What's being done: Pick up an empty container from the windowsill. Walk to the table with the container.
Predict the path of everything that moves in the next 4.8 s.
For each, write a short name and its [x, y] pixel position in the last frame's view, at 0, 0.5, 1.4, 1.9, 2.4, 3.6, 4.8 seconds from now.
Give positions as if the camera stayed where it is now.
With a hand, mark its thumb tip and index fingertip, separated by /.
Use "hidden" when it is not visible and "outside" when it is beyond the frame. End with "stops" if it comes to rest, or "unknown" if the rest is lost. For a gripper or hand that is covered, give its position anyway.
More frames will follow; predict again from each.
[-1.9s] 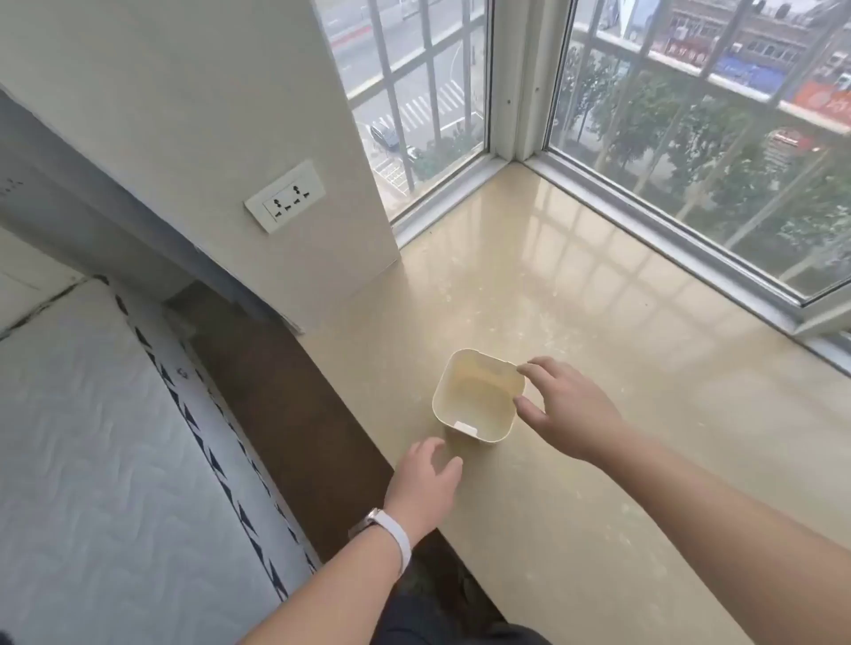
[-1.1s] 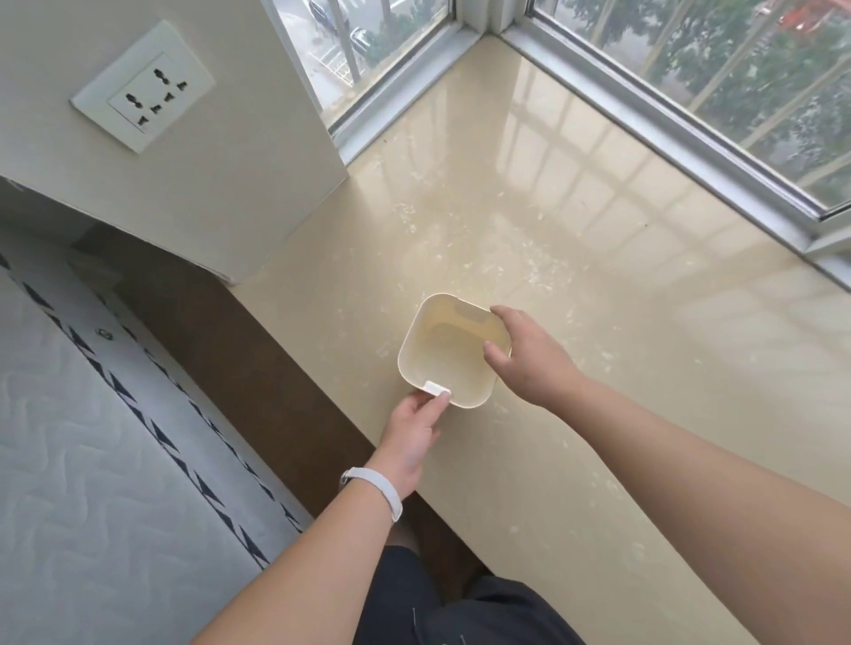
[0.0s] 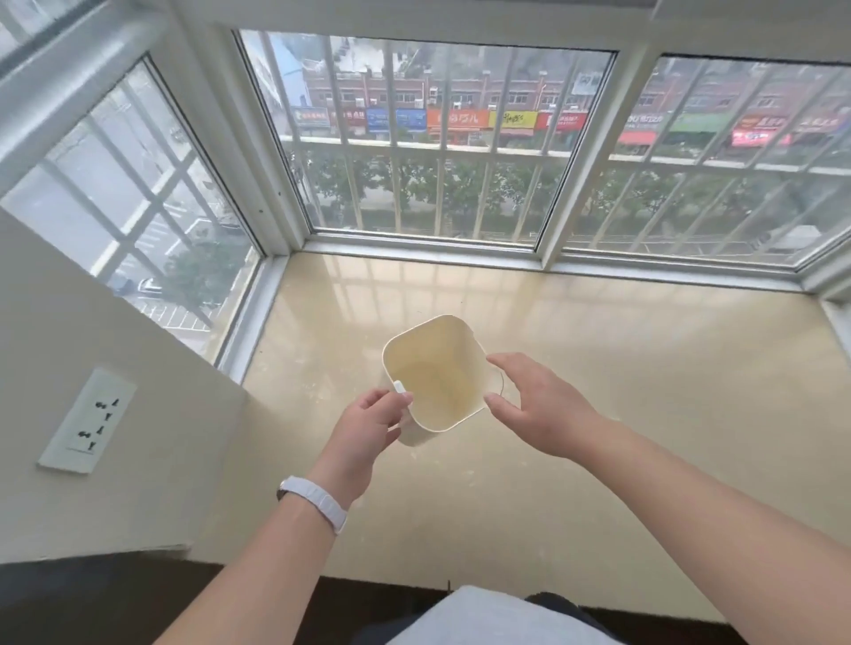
cream square plastic container: [441, 375] [522, 405] outside outside outside hidden hidden
left hand: [412, 397]/[410, 397] [477, 417]/[481, 417] outside outside outside unknown
right hand: [489, 392]/[488, 355] [568, 458]/[584, 403] outside outside unknown

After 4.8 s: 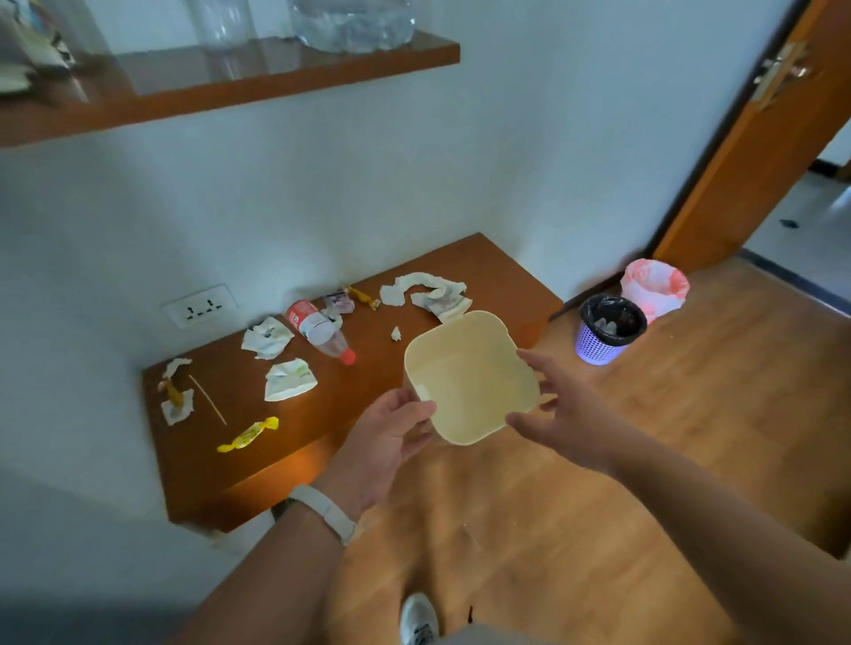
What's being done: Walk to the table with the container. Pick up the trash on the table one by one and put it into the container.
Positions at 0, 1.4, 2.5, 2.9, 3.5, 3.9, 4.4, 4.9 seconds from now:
cream square plastic container: [471, 378] [395, 287] [392, 284] [389, 275] [380, 259] [375, 256] [380, 264] [388, 258]
flat printed paper wrapper: [447, 306] [447, 306] [447, 306] [440, 311] [413, 240] [394, 263] [389, 279] [392, 276]
left hand: [430, 405]/[432, 398] [389, 312]/[386, 315] [388, 298]/[382, 306] [387, 290]/[385, 293] [376, 273]/[373, 278] [376, 267]/[373, 272] [374, 276]/[370, 284] [383, 268]/[375, 275]
right hand: [506, 420]/[509, 356] [429, 280]/[396, 260] [445, 291]/[430, 283] [441, 294]/[433, 292] [414, 228]/[407, 219] [395, 243]/[383, 239] [410, 253]/[402, 253] [447, 283]/[436, 280]

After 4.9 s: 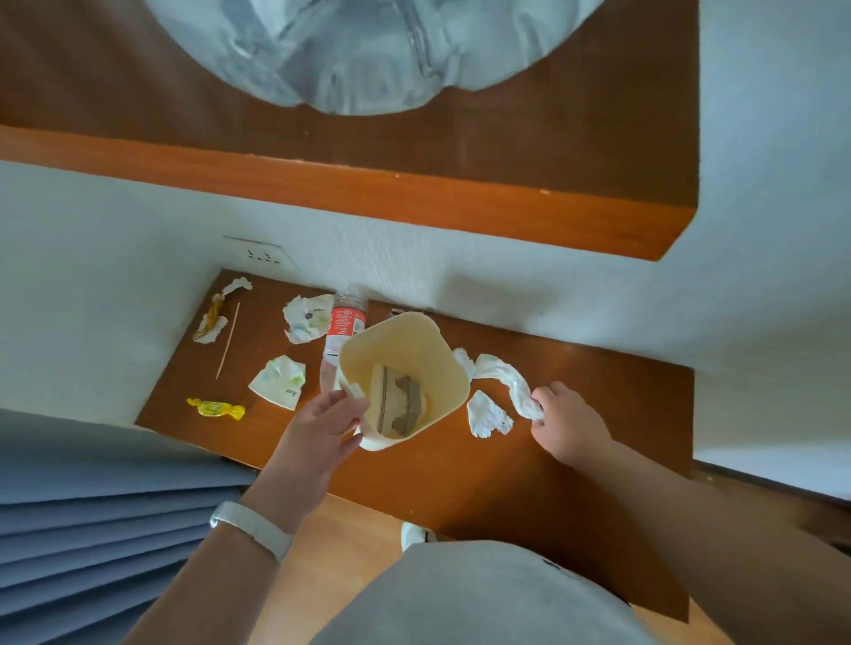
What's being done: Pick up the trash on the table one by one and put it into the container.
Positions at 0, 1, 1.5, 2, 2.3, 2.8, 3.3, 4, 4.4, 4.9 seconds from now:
cream square plastic container: [403, 379] [411, 379] [390, 382] [388, 380] [380, 382] [373, 390] [390, 384] [358, 392] [345, 385] [335, 390]
flat printed paper wrapper: [396, 402] [376, 418] [341, 414] [346, 411] [352, 406] [360, 409] [356, 422] [287, 436] [288, 422] [296, 417]
long twisted white tissue: [509, 380] [439, 372] [340, 452] [380, 413] [400, 389] [403, 393] [402, 406] [318, 421] [318, 393] [329, 384]
crumpled white tissue: [487, 415] [487, 415] [487, 415] [487, 415] [487, 415] [483, 420] [493, 345] hidden hidden hidden
crumpled white tissue: [463, 362] [463, 362] [463, 362] [463, 362] [463, 362] [463, 362] [463, 362] [463, 362] [463, 362] [450, 384]
left hand: [368, 398]/[363, 392] [376, 396]/[376, 389] [364, 403]/[365, 396] [358, 401]/[357, 395] [347, 401]/[346, 397] [341, 409]/[339, 405] [357, 404]/[354, 398] [333, 409]/[333, 406] [310, 408]/[315, 407] [298, 420]/[304, 418]
right hand: [537, 417]/[533, 395] [509, 365]/[509, 365] [402, 427]/[405, 428] [437, 383]/[435, 360] [486, 412]/[485, 388] [492, 419]/[489, 413] [505, 353]/[499, 348] [399, 400]/[402, 384] [455, 371]/[455, 349] [459, 393]/[449, 379]

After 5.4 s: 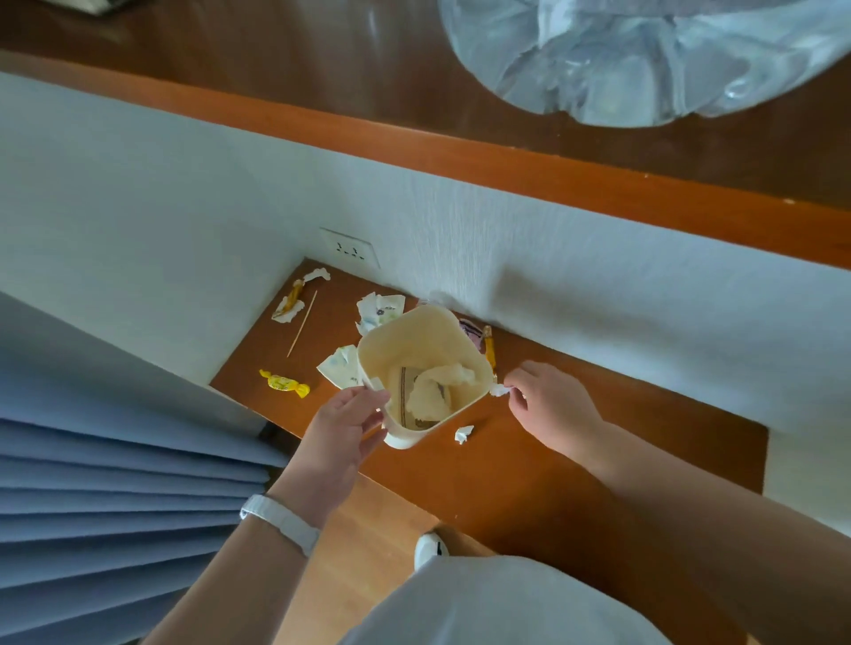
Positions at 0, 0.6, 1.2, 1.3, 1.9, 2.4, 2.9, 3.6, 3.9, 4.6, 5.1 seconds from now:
cream square plastic container: [423, 374] [390, 367] [346, 383] [344, 388] [365, 406] [362, 407] [327, 406] [328, 370] [333, 371] [347, 363] [315, 372]
flat printed paper wrapper: [407, 396] [380, 392] hidden hidden hidden hidden hidden hidden hidden hidden hidden
long twisted white tissue: [445, 378] [406, 381] [367, 384] [365, 389] [387, 408] [386, 406] [349, 406] [352, 370] [357, 371] [370, 364] hidden
crumpled white tissue: [499, 390] [405, 385] hidden hidden hidden hidden hidden hidden hidden hidden hidden
tiny white paper wad: [463, 434] [463, 434] [463, 434] [463, 434] [469, 452] [416, 378] hidden hidden hidden hidden hidden
orange candy wrapper: [489, 346] [489, 346] [489, 346] [489, 346] [489, 346] [489, 346] [489, 346] [485, 351] [489, 353] [461, 326] [310, 376]
left hand: [386, 391]/[387, 389] [359, 384]/[360, 381] [316, 402]/[315, 400] [310, 407]/[312, 407] [333, 429]/[334, 428] [335, 433]/[336, 433] [298, 433]/[301, 435] [299, 394]/[302, 396] [303, 396]/[306, 398] [312, 381]/[313, 383] [294, 394]/[301, 397]
right hand: [515, 392]/[511, 390] [416, 387]/[415, 386] [452, 406]/[453, 380] [461, 424]/[459, 393] [472, 454]/[466, 440] [418, 391]/[416, 373] [365, 394]/[365, 368] [473, 361]/[489, 338] [481, 356]/[490, 340] [458, 334]/[464, 320] [324, 389]/[317, 372]

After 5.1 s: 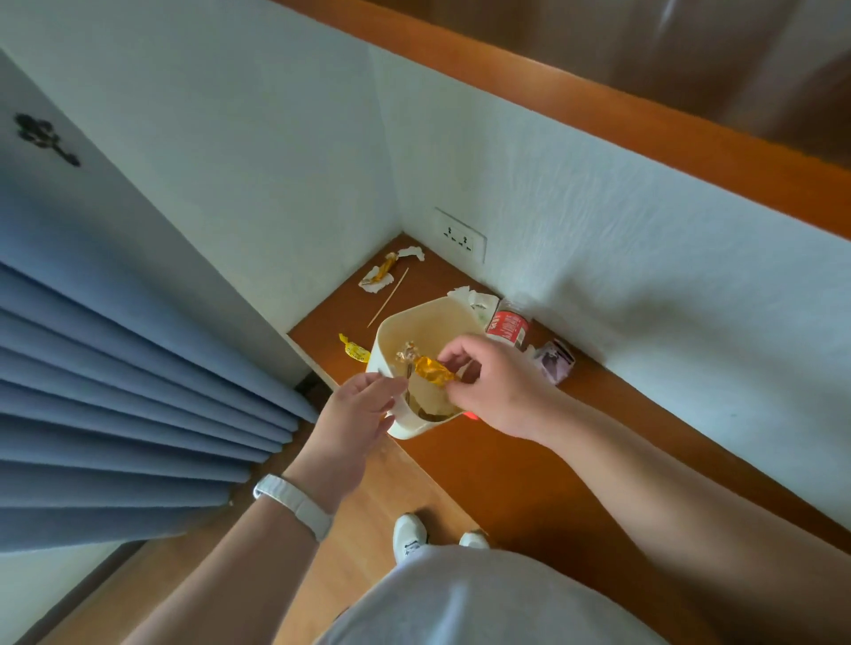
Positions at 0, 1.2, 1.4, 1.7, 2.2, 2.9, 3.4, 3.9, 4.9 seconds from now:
cream square plastic container: [425, 362] [405, 365] [412, 365] [428, 363] [382, 374] [378, 353] [398, 343] [409, 344] [389, 381]
orange candy wrapper: [431, 368] [422, 376] [427, 377] [438, 376] [390, 386] [392, 368] [409, 350] [418, 350] [390, 390]
purple snack wrapper: [552, 360] [544, 364] [551, 371] [552, 330] [380, 357] [363, 357] [387, 335] [391, 333] [361, 366]
small white paper scrap: [531, 360] [531, 360] [531, 360] [531, 360] [531, 360] [531, 360] [531, 360] [540, 392] hidden
left hand: [403, 379]/[405, 383] [371, 385]/[374, 387] [376, 385]/[381, 388] [391, 376]/[392, 378] [358, 380]/[362, 384] [339, 363]/[345, 364] [363, 350]/[367, 352] [373, 354]/[376, 355] [352, 391]/[359, 395]
right hand: [439, 384]/[435, 364] [547, 371]/[545, 363] [560, 375]/[558, 375] [560, 345]/[560, 343] [388, 358]/[387, 353] [479, 360]/[489, 334] [515, 393]/[520, 370] [543, 398]/[540, 391] [411, 340]/[413, 324]

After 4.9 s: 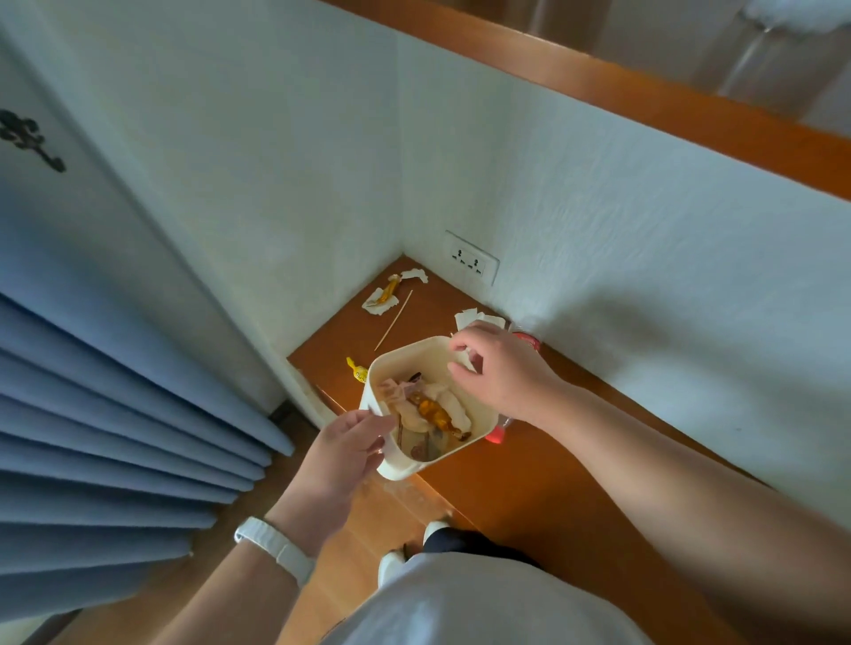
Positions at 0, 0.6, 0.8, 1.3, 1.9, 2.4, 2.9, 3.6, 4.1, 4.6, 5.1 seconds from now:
cream square plastic container: [428, 404] [435, 386] [439, 376] [450, 368] [443, 382] [434, 375] [430, 357] [411, 353] [407, 379] [393, 382] [380, 382]
orange candy wrapper: [435, 414] [444, 395] [450, 385] [460, 376] [460, 391] [442, 384] [440, 364] [419, 360] [414, 386] hidden hidden
purple snack wrapper: [400, 390] [410, 374] [415, 364] [426, 355] [422, 365] [408, 360] [406, 343] [380, 341] [378, 366] [374, 374] [358, 375]
small white paper scrap: [532, 399] [532, 399] [532, 399] [546, 402] [460, 336] hidden hidden hidden hidden hidden hidden
clear plastic bottle with red cap: [515, 379] [515, 379] [515, 379] [515, 379] [515, 379] [515, 379] [509, 372] [522, 371] [512, 285] [424, 358] [423, 385]
left hand: [392, 416]/[395, 421] [398, 401]/[402, 404] [402, 389]/[407, 394] [414, 379]/[417, 383] [413, 392]/[415, 396] [397, 386]/[401, 391] [392, 368]/[397, 370] [373, 369]/[376, 371] [371, 393]/[372, 394] [375, 401]/[382, 406] [354, 413]/[359, 418]
right hand: [452, 361]/[451, 345] [538, 411]/[536, 393] [532, 424]/[528, 403] [546, 411]/[546, 400] [465, 347]/[459, 333] [510, 349]/[500, 329] [525, 395]/[497, 364] [516, 392]/[533, 359] [489, 305]/[537, 256] [412, 388]/[435, 331] [454, 404]/[460, 354]

